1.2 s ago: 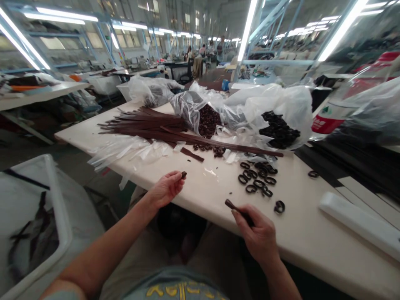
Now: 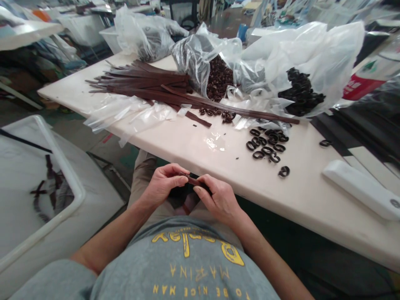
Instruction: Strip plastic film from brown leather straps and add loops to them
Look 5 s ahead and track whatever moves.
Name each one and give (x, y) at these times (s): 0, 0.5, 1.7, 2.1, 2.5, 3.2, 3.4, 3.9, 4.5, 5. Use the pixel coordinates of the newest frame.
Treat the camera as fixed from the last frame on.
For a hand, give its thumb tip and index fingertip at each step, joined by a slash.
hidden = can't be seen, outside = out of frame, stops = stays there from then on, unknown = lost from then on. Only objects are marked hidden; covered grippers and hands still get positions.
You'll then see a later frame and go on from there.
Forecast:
brown leather strap: (200, 184) (195, 184) (202, 175) (251, 194) (201, 210) (196, 201) (200, 198) (207, 195) (209, 195) (212, 204)
small brown leather loop: (189, 178) (192, 182) (199, 172) (286, 194) hidden hidden hidden hidden hidden hidden
clear plastic film sleeve: (130, 132) (130, 132) (130, 132) (130, 132) (130, 132) (130, 132) (156, 137) (157, 143) (150, 132) (165, 140)
left hand: (188, 180)/(186, 175) (191, 187)/(189, 181) (197, 197)/(197, 176) (196, 184)/(204, 176) (184, 204)/(184, 207) (158, 158)/(152, 156) (154, 159)/(154, 163) (176, 177)/(178, 174) (167, 163)/(172, 165) (185, 170)/(183, 173)
right hand: (194, 187)/(194, 188) (191, 190)/(194, 196) (195, 183)/(198, 188) (266, 193)/(259, 196) (213, 223)/(207, 206) (199, 208)/(203, 218) (201, 207)/(206, 218) (205, 202)/(201, 206) (205, 201)/(201, 202) (211, 211)/(215, 227)

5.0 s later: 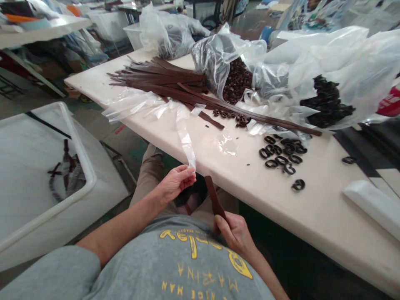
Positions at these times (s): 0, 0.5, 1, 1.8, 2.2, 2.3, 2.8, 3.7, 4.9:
brown leather strap: (217, 208) (211, 207) (207, 195) (206, 188) (204, 187) (206, 192) (203, 186) (197, 192) (201, 183)
clear plastic film sleeve: (185, 138) (187, 145) (189, 141) (186, 148) (187, 157) (188, 164) (189, 163) (187, 180) (195, 177)
left hand: (195, 170)/(192, 173) (197, 170)/(198, 174) (204, 178)/(204, 182) (199, 165)/(203, 168) (207, 187)/(211, 185) (202, 180)/(206, 181) (203, 179)/(206, 182) (197, 173)/(201, 176) (209, 188)/(212, 191)
right hand: (216, 215)/(218, 232) (209, 214)/(213, 229) (205, 199)/(207, 216) (206, 195)/(204, 205) (207, 203)/(205, 213) (208, 205)/(207, 216) (205, 199)/(204, 211) (203, 200)/(204, 213) (204, 195)/(200, 200)

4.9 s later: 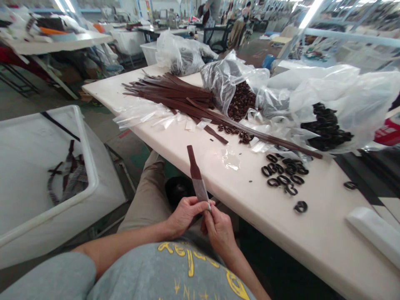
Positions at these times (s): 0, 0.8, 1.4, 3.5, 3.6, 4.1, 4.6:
brown leather strap: (202, 196) (213, 218) (207, 215) (217, 220) (217, 225) (231, 202) (225, 209)
clear plastic film sleeve: (201, 192) (219, 229) hidden hidden hidden hidden hidden
small brown leather loop: hidden hidden hidden (232, 145) (224, 155) (213, 186) (215, 200)
left hand: (211, 202)/(213, 205) (200, 191)/(200, 184) (213, 207)/(207, 206) (232, 148)/(230, 144) (225, 159)/(221, 154) (215, 191)/(206, 188) (217, 205)/(217, 197)
right hand: (205, 209)/(199, 213) (221, 232)/(220, 244) (212, 219)/(211, 211) (216, 227)/(215, 232) (219, 228)/(218, 233) (225, 198)/(223, 203) (219, 206)/(219, 212)

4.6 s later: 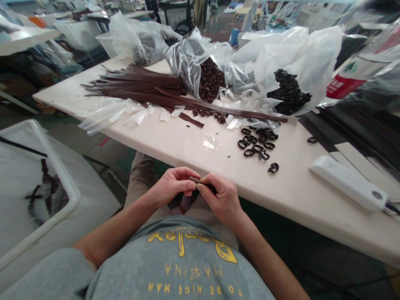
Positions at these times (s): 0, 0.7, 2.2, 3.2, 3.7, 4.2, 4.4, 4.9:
brown leather strap: (205, 186) (191, 188) (179, 187) (170, 191) (91, 188) outside hidden hidden
clear plastic film sleeve: hidden hidden hidden (162, 183) (61, 171) outside hidden hidden
small brown leather loop: (195, 181) (185, 183) (190, 195) hidden hidden hidden hidden hidden
left hand: (197, 184)/(198, 178) (185, 183)/(187, 181) (189, 197)/(189, 192) (146, 163)/(154, 165) (32, 161)/(49, 147) outside (44, 158)/(27, 154) (123, 170)/(122, 166)
right hand: (199, 185)/(201, 190) (192, 193)/(196, 197) (185, 199)/(186, 204) (171, 198)/(177, 206) (174, 200)/(178, 199) (188, 209)/(191, 211) (187, 203)/(187, 206) (218, 124)/(215, 122)

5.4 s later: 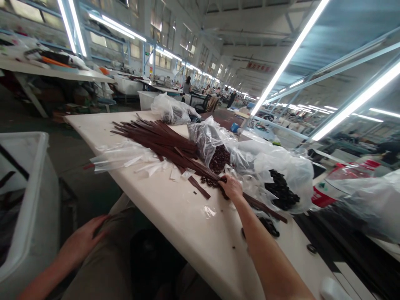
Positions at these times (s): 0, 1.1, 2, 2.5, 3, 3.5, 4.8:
brown leather strap: (227, 184) outside outside outside outside (253, 296) (254, 297)
left hand: (108, 229)/(114, 221) (158, 252)/(166, 246) (198, 299)/(197, 275) outside/(203, 265) outside (213, 253)/(215, 229) (221, 195)/(222, 194)
right hand: (220, 182)/(222, 181) outside outside outside outside (248, 293)/(241, 287) (248, 294)/(240, 285)

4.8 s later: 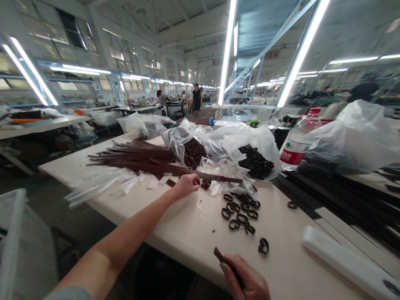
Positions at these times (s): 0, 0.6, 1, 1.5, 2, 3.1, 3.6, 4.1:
brown leather strap: (231, 267) (186, 273) (173, 287) (168, 281) (162, 285) (160, 285) (162, 291) (167, 267)
small brown leather loop: (200, 182) (171, 260) (167, 283) (162, 277) (152, 274) (152, 280) (155, 285) (163, 256)
left hand: (198, 186)/(199, 184) (167, 271)/(173, 241) (162, 292)/(168, 274) (160, 279)/(167, 269) (151, 273)/(157, 268) (152, 287)/(159, 274) (156, 290)/(161, 281) outside/(182, 282)
right hand: (224, 266)/(219, 261) (183, 272)/(179, 270) (170, 290)/(167, 290) (164, 290)/(163, 288) outside outside outside (162, 289)/(164, 296)

